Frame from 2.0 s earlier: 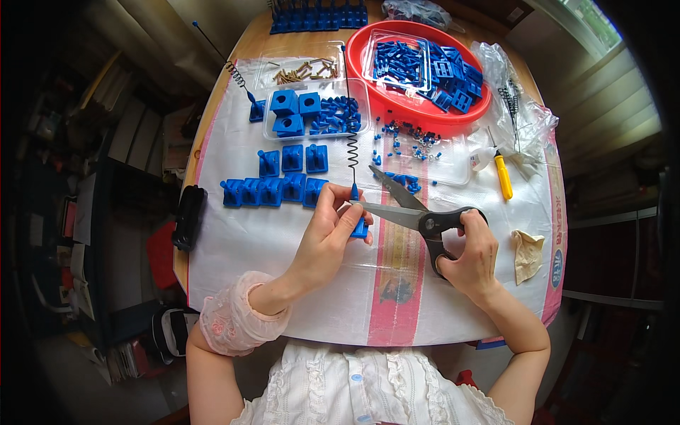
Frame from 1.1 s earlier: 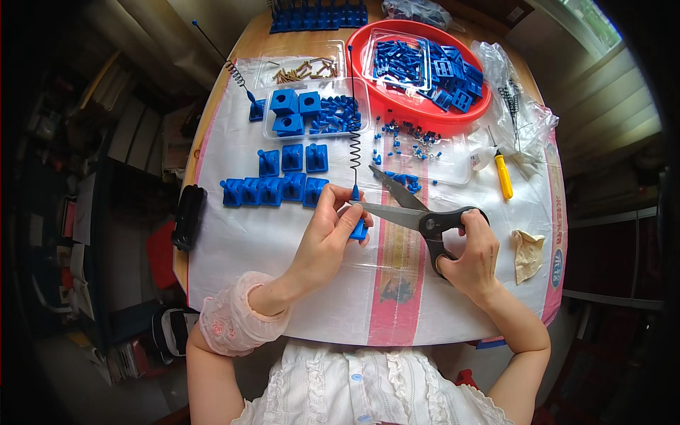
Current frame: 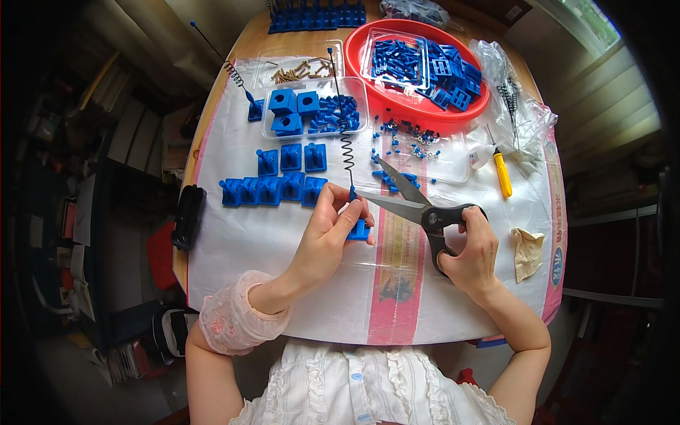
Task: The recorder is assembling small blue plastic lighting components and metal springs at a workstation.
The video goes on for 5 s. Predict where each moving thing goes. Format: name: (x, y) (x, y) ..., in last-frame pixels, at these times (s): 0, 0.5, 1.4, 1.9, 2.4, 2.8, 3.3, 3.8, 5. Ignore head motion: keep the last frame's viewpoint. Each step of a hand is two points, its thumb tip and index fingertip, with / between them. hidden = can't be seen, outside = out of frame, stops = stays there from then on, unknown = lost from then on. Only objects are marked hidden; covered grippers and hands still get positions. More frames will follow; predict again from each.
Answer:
black-handled scissors: (431, 219) (444, 210) (440, 213) (434, 220) (443, 223) (444, 220) (460, 209) (457, 211) (455, 214)
coiled spring antenna with blue base: (347, 158) (351, 157) (369, 158) (354, 149) (350, 149) (344, 149) (350, 153) (355, 154) (363, 159)
left hand: (356, 202)/(359, 199) (354, 198)/(360, 197) (351, 196)/(358, 201) (361, 207)/(356, 186) (349, 192)/(349, 184) (364, 205)/(345, 188) (365, 197)/(351, 188) (378, 217)/(364, 196) (378, 220)/(372, 186)
right hand: (448, 244)/(462, 222) (455, 240)/(469, 216) (452, 241)/(466, 216) (451, 243)/(466, 220) (458, 235)/(479, 221) (459, 230)/(481, 218) (467, 233)/(484, 214) stops

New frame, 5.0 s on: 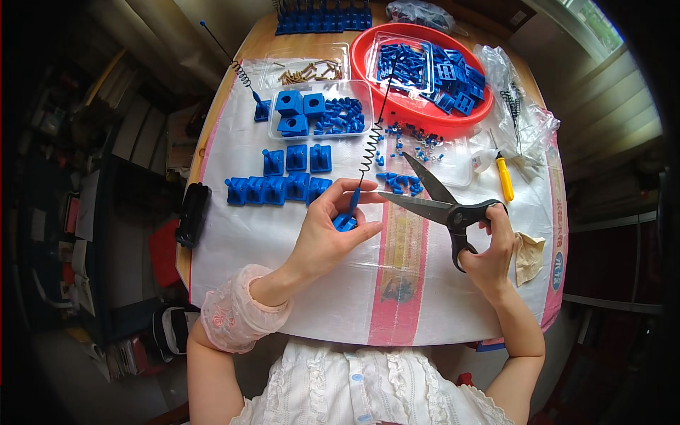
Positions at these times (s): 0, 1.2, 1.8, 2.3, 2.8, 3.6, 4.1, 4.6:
black-handled scissors: (457, 217) (436, 223) stops
coiled spring antenna with blue base: (367, 160) (367, 156) (371, 157) (370, 157) (369, 157) (362, 158) (355, 160) (346, 155)
left hand: (381, 221)/(375, 187) (366, 205)/(379, 194) (368, 205)/(381, 200) (367, 204)/(380, 201) (366, 203)/(379, 203) (365, 204)/(376, 200) (368, 203)/(375, 198) (368, 205)/(375, 189)
right hand: (464, 237)/(483, 218) (453, 246)/(466, 223) stops

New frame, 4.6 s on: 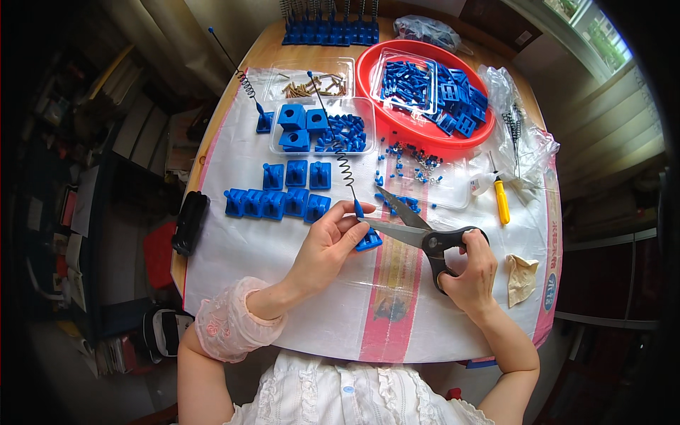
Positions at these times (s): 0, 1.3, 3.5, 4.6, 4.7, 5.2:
left hand: (365, 225)/(373, 208) (367, 222)/(376, 216) (364, 222)/(372, 215) (365, 222)/(374, 221) stops

